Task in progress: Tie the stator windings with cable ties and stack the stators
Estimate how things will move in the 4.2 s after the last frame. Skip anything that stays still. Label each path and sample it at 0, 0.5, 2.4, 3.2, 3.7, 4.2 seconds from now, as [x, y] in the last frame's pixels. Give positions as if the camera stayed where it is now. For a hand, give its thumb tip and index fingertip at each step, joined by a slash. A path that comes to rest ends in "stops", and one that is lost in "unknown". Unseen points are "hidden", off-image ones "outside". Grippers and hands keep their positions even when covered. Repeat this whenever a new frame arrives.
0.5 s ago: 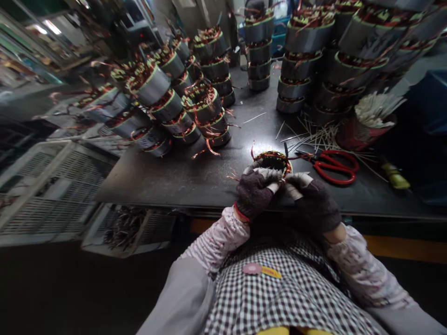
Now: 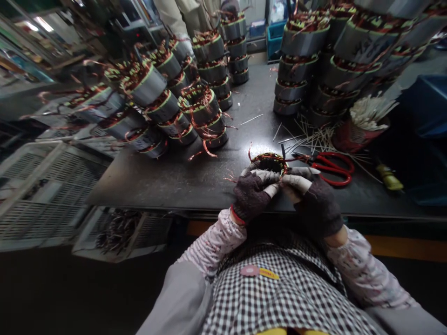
white cable tie: [281, 181] [284, 191] [293, 200] [287, 185] [285, 178] hidden
left hand: [278, 183]/[282, 179] [281, 187]/[281, 183] [274, 180]/[275, 174] [281, 181]/[283, 181] [285, 183]/[287, 181] [282, 185]/[282, 185]
right hand: [283, 182]/[276, 179] [289, 186]/[290, 190] [304, 229]/[298, 222] [290, 185]/[288, 185] [287, 185]/[283, 185] [285, 168]/[278, 168]

